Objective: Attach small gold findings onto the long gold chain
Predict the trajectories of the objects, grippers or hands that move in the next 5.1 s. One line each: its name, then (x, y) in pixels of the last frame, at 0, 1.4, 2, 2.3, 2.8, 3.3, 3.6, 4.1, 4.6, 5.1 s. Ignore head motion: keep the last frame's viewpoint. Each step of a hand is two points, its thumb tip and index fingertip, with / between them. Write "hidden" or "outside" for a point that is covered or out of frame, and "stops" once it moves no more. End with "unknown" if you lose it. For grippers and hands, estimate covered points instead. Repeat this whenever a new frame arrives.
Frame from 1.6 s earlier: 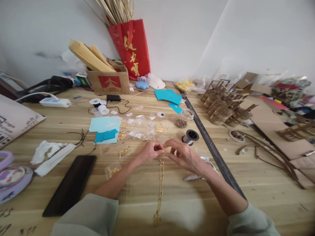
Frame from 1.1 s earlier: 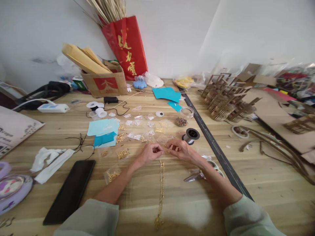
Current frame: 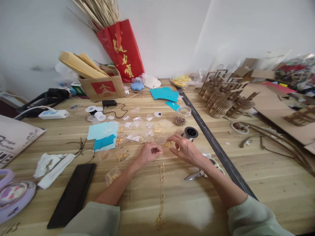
small clear bag of gold beads: (120, 140) hidden hidden (118, 140) (117, 139) (118, 137) (121, 137) (142, 147) (148, 153) (149, 154)
left hand: (161, 152)/(161, 154) (128, 142)/(130, 142) (119, 144)/(121, 145) (120, 142)/(121, 141) (120, 143)/(118, 136) (121, 140)/(116, 139) (124, 133)/(123, 135) (145, 145)/(142, 147) (150, 151)/(149, 152) (150, 151)/(151, 151)
right hand: (171, 149)/(167, 142) (162, 155)/(163, 157) (162, 157)/(163, 157) (162, 156)/(164, 158) (162, 157)/(164, 158) (162, 156)/(163, 157) (161, 156)/(163, 157) (162, 156)/(163, 156) (163, 156)/(163, 153) (167, 149)/(167, 150)

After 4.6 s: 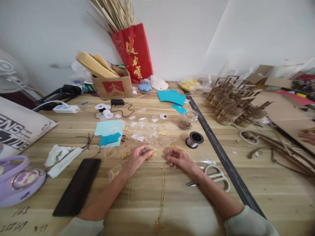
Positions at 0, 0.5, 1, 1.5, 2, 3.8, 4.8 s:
white-handled scissors: (212, 177) (212, 177) (212, 177) (212, 177) (206, 181) hidden (173, 180)
small clear bag of gold beads: (152, 154) (153, 155) (157, 159) (161, 158) (148, 154) (144, 162) (148, 163)
left hand: (154, 152)/(152, 153) (154, 152)/(155, 153) (157, 155)/(159, 158) (164, 164)/(164, 163) (148, 154)/(152, 149) (153, 160)/(151, 160) (156, 163)/(159, 169)
right hand: (166, 158)/(167, 155) (171, 152)/(171, 153) (167, 158)/(168, 160) (167, 158)/(168, 162) (209, 171)/(198, 169) unknown

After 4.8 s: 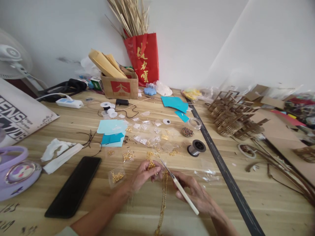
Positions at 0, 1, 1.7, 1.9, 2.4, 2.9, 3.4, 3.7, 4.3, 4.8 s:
white-handled scissors: (179, 187) (180, 188) (179, 188) (196, 189) (204, 208) (205, 220) stops
small clear bag of gold beads: (153, 167) (153, 167) (152, 164) (149, 161) (144, 156) (146, 158) (145, 159) (145, 159) (146, 159) (150, 160)
left hand: (162, 168)/(163, 174) (163, 168)/(164, 173) (160, 166)/(161, 171) (158, 164)/(159, 165) (147, 151)/(148, 151) (147, 153)/(149, 153) (147, 153)/(149, 154) (147, 153)/(149, 154) (153, 161)/(154, 159) (157, 164)/(155, 158)
right hand: (174, 194)/(168, 175) (174, 190)/(167, 181) (177, 189)/(171, 173) (196, 192)/(190, 176) (209, 210)/(201, 198) (166, 165)/(166, 167) (162, 158)/(161, 160) (162, 157)/(162, 160) (199, 169)/(199, 172) (167, 169)/(165, 165)

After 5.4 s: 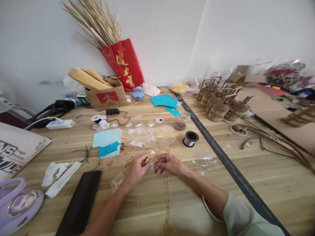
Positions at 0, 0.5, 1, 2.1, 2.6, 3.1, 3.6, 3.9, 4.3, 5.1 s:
left hand: (153, 162)/(153, 154) (153, 162)/(153, 161) (154, 162)/(152, 164) stops

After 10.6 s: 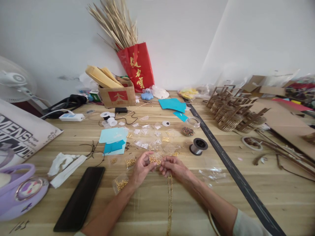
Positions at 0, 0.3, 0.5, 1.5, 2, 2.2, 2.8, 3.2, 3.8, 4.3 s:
left hand: (158, 163)/(154, 154) (159, 164)/(154, 153) (160, 163)/(156, 155) (158, 163)/(155, 153) (157, 161)/(152, 153) (156, 160)/(151, 153) (156, 161)/(152, 153) (156, 160)/(152, 153) (154, 157)/(152, 154) (154, 158)/(152, 155)

